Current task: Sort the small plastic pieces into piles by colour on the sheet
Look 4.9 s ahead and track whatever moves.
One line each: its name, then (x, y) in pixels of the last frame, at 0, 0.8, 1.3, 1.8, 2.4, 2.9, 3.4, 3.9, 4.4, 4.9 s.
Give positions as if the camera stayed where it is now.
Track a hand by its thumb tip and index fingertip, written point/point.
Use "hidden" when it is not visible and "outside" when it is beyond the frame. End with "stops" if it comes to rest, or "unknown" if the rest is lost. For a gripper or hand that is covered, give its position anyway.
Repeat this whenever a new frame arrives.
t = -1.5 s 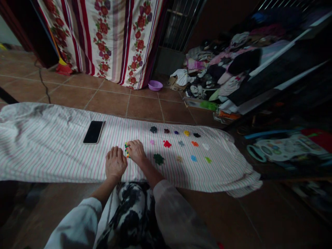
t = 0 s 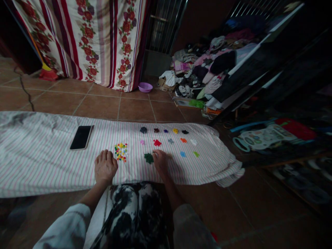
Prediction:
small orange plastic piece: hidden hidden hidden (125, 160) (124, 159) (130, 156) (160, 143) (183, 142) (183, 141) hidden
right hand: (155, 154)/(152, 152) (148, 158)/(149, 153) (147, 156)/(146, 152) (130, 159)/(127, 158) (124, 162)/(125, 161) (131, 158)/(129, 159) (161, 146)/(159, 144) (185, 144)/(184, 143) stops

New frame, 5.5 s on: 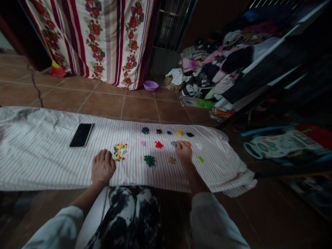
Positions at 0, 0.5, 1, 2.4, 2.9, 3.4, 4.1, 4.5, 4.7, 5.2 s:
right hand: (179, 145)/(176, 143) (142, 147)/(136, 147) (122, 150)/(119, 148) (120, 147)/(120, 148) (122, 148)/(120, 148) (120, 147)/(119, 147) stops

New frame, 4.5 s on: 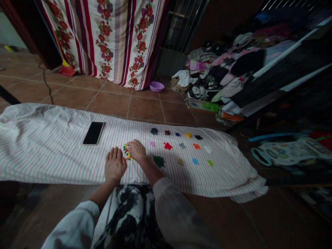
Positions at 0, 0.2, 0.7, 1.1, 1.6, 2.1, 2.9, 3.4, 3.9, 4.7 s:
small white plastic piece: hidden hidden (128, 147) (129, 146) (150, 146) (195, 152) (213, 154) hidden hidden hidden
right hand: (128, 148)/(127, 146) (128, 148)/(128, 147) (129, 148)/(128, 147) (130, 149)/(127, 148) (153, 149)/(148, 146) (198, 154)/(196, 151) (215, 159)/(213, 154) unknown

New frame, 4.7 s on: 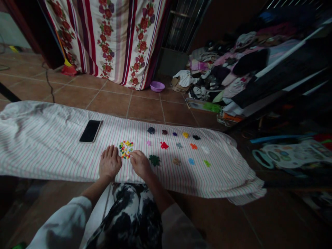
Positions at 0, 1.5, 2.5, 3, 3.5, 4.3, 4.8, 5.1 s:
small yellow plastic piece: hidden (137, 149) (173, 141) (186, 139) (187, 138) (187, 138) hidden hidden
right hand: (132, 158)/(128, 155) (139, 151)/(135, 149) unknown

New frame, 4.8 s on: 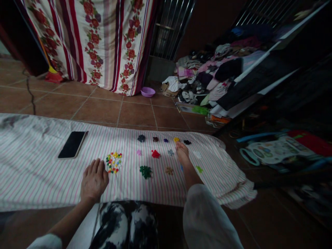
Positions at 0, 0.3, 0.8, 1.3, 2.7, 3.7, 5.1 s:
left hand: (105, 170)/(103, 162) (104, 170)/(103, 162) (104, 171)/(104, 161) (104, 171)/(104, 161) (104, 171)/(103, 161) (103, 171)/(103, 161) (108, 190)/(104, 182)
right hand: (176, 146)/(176, 142) (172, 142)/(172, 141) (131, 152)/(127, 149) (119, 156)/(113, 150) (125, 170)/(120, 163) (124, 172)/(115, 169) (124, 177)/(118, 168)

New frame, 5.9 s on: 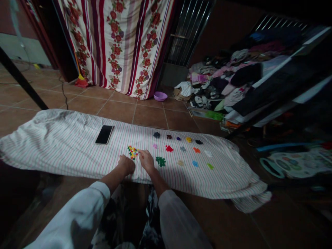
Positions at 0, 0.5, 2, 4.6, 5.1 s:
small white plastic piece: hidden (139, 154) (182, 161) hidden hidden
left hand: (135, 171)/(132, 167) (133, 172)/(131, 165) (130, 170)/(129, 169) (129, 166)/(128, 165) (130, 169)/(129, 165)
right hand: (141, 155)/(138, 152) (141, 155)/(139, 154) (181, 162)/(181, 160) unknown

